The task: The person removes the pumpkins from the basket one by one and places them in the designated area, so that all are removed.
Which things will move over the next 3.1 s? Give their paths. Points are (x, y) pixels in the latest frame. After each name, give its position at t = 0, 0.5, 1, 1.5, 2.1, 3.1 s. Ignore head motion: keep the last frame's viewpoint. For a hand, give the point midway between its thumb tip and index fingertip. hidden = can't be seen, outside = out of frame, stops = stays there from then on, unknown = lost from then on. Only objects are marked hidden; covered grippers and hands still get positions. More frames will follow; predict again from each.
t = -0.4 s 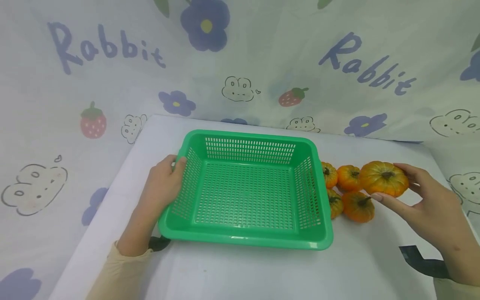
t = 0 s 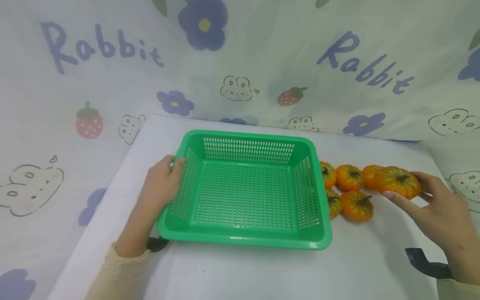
small orange pumpkin: (397, 182) (395, 189) (392, 197) (387, 204) stops
right hand: (403, 183) (403, 191) (398, 198) (391, 204) (394, 204) (402, 202)

